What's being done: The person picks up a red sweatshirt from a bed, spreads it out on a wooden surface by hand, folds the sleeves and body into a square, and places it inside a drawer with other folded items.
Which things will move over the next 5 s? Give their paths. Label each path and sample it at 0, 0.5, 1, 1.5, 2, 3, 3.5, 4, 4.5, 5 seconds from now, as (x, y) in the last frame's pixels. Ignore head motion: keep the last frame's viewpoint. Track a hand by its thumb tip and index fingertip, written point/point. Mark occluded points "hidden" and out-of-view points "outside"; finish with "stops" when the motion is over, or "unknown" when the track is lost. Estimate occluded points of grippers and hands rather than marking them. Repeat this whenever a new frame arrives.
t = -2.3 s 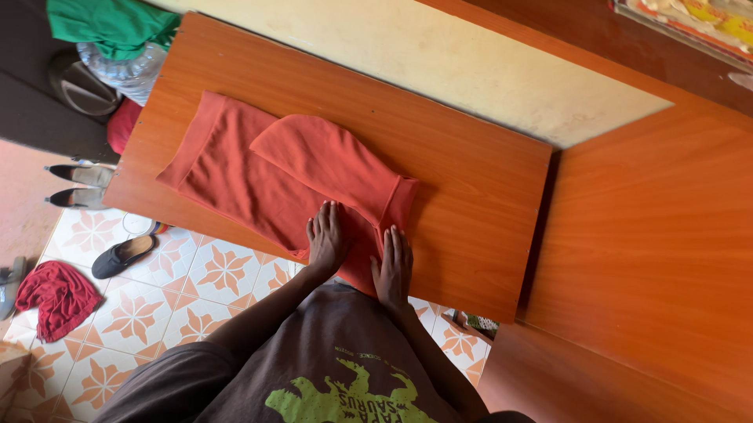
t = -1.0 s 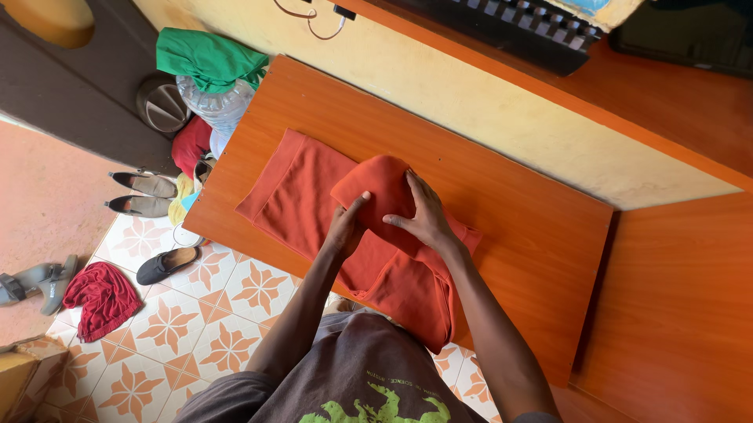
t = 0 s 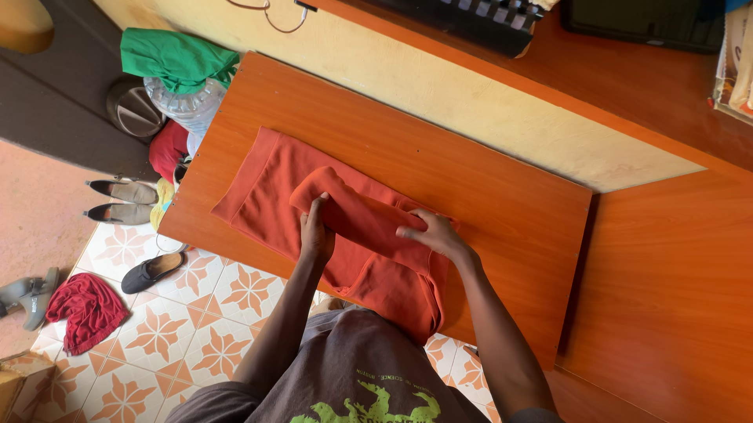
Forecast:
red sweatshirt: (344, 223) (340, 225) (336, 224) (338, 222) (340, 222) (344, 221) (342, 223) (338, 224) (341, 226) (327, 225)
left hand: (322, 197)/(327, 192) (322, 199)/(327, 195) (317, 196)/(321, 194) (343, 215)/(303, 201) (393, 268)/(388, 229) (394, 227)/(396, 223) (415, 233)/(429, 242) (358, 215)/(365, 215) (395, 260)/(383, 227) (387, 250)/(379, 227)
right hand: (401, 229)/(407, 216) (405, 220)/(406, 221) (392, 236)/(410, 230) (398, 218)/(406, 215) (394, 231)/(408, 207) (427, 253)/(429, 233) (423, 252)/(427, 232) (405, 224)/(421, 195) (385, 234)/(384, 206) (422, 253)/(440, 248)

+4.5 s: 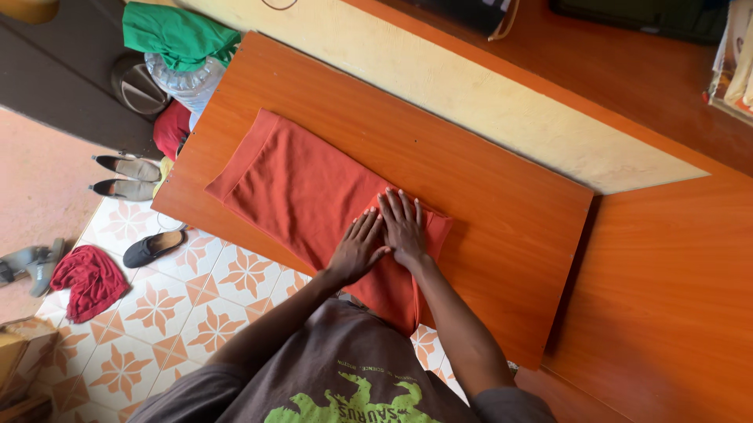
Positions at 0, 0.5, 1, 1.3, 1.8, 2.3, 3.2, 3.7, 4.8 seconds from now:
red sweatshirt: (335, 211) (322, 210) (335, 220) (341, 227) (332, 216) (323, 225) (341, 218) (347, 219) (357, 226)
left hand: (390, 249)/(378, 215) (382, 239)/(375, 215) (383, 230)/(374, 218) (367, 208)/(382, 213) (319, 207)/(312, 202) (351, 201)/(339, 202) (385, 206)/(381, 202) (370, 215)/(380, 205) (386, 220)/(362, 210)
right hand: (381, 222)/(381, 194) (418, 244)/(437, 239) (424, 240)/(423, 229) (418, 237)/(418, 224) (376, 203)/(403, 177) (371, 229)/(399, 219) (381, 230)/(396, 230) (376, 238)/(388, 227) (396, 252)/(403, 255)

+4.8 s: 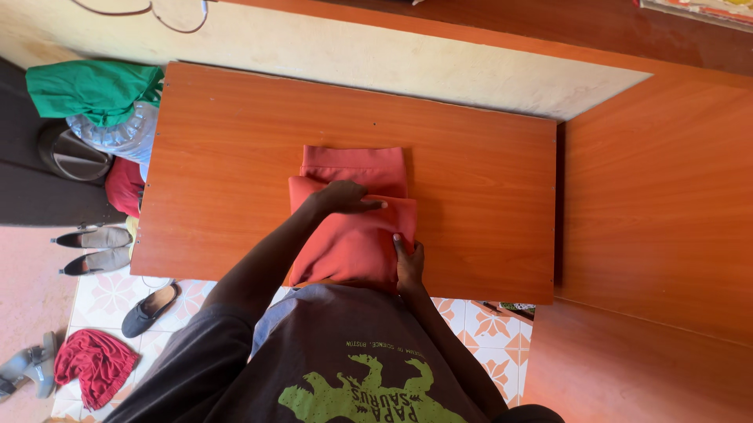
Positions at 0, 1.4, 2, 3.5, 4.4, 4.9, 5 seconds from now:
left hand: (379, 208)/(353, 207) (362, 219)/(351, 212) (345, 209)/(339, 216) (313, 224)/(307, 203) (307, 207)/(292, 206) (307, 215)/(300, 217) (308, 214)/(298, 215)
right hand: (398, 236)/(406, 237) (371, 205)/(377, 203) (362, 211)/(372, 220) (318, 227)/(327, 215) (316, 246)/(316, 207) (359, 226)/(371, 199) (364, 231)/(374, 203)

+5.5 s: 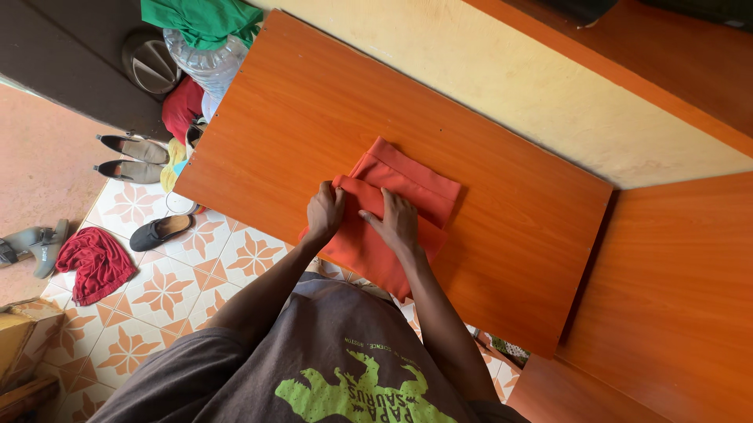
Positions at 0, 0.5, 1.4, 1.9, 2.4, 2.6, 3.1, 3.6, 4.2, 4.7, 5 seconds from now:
red sweatshirt: (388, 219) (379, 225) (379, 218) (380, 208) (375, 193) (372, 197) (358, 191) (366, 197) (363, 200) stops
left hand: (339, 188)/(332, 189) (355, 183)/(337, 198) (361, 179)/(342, 160) (349, 205)/(346, 175) (350, 200)/(315, 188) (354, 216)/(315, 206) (358, 227)/(302, 205) (359, 228)/(331, 179) (374, 247)/(373, 209) stops
right hand: (362, 214)/(385, 188) (360, 213)/(373, 210) (384, 204)/(400, 224) (386, 200)/(401, 194) (385, 209)/(407, 201) (380, 203)/(400, 195) (367, 198)/(381, 191) (374, 178)/(395, 178) (368, 166)/(390, 157) (375, 152)/(380, 156) (340, 170)/(344, 151)

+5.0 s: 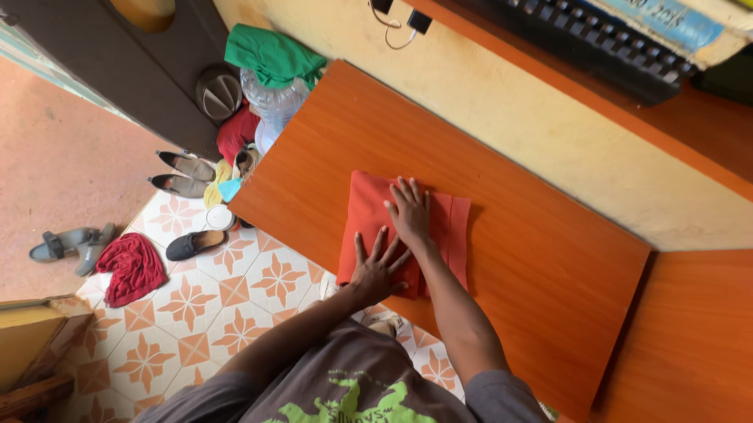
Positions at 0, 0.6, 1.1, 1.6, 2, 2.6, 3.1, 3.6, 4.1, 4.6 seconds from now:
red sweatshirt: (402, 235) (404, 233) (393, 227) (388, 223) (393, 228) (399, 228) (405, 230) (413, 253) (464, 304) (473, 415)
left hand: (407, 285)/(412, 246) (410, 282)/(416, 244) (402, 276)/(408, 244) (404, 238)/(390, 240) (425, 208)/(416, 205) (416, 198)/(406, 202) (399, 262)/(385, 225) (396, 303)/(422, 282) (450, 344)/(472, 327) (477, 406)/(473, 378)
right hand: (387, 202)/(393, 185) (447, 271)/(475, 274) (401, 267)/(413, 247) (386, 265)/(398, 234) (383, 277)/(383, 261) (412, 272)/(429, 268) (409, 270)/(411, 265) (415, 287)/(405, 281) (475, 354)/(453, 337) outside

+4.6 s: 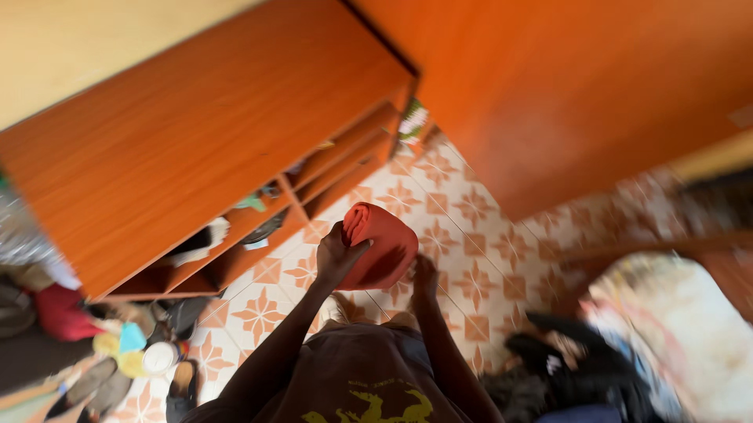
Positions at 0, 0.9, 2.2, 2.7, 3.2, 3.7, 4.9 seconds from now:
red sweatshirt: (376, 248) (508, 350) (453, 340) (411, 331) (412, 260) (451, 212) (508, 155)
left hand: (369, 243)/(351, 232) (479, 302)/(476, 302) (411, 302)/(398, 328) (370, 296)/(364, 313) (374, 233)/(368, 249) (424, 221)/(424, 226) (505, 185)/(507, 190)
right hand: (423, 254)/(417, 254) (609, 384)/(566, 353) (510, 327)/(518, 319) (461, 305)/(469, 303) (452, 243)/(456, 238) (469, 185)/(474, 174) (490, 142)/(495, 123)

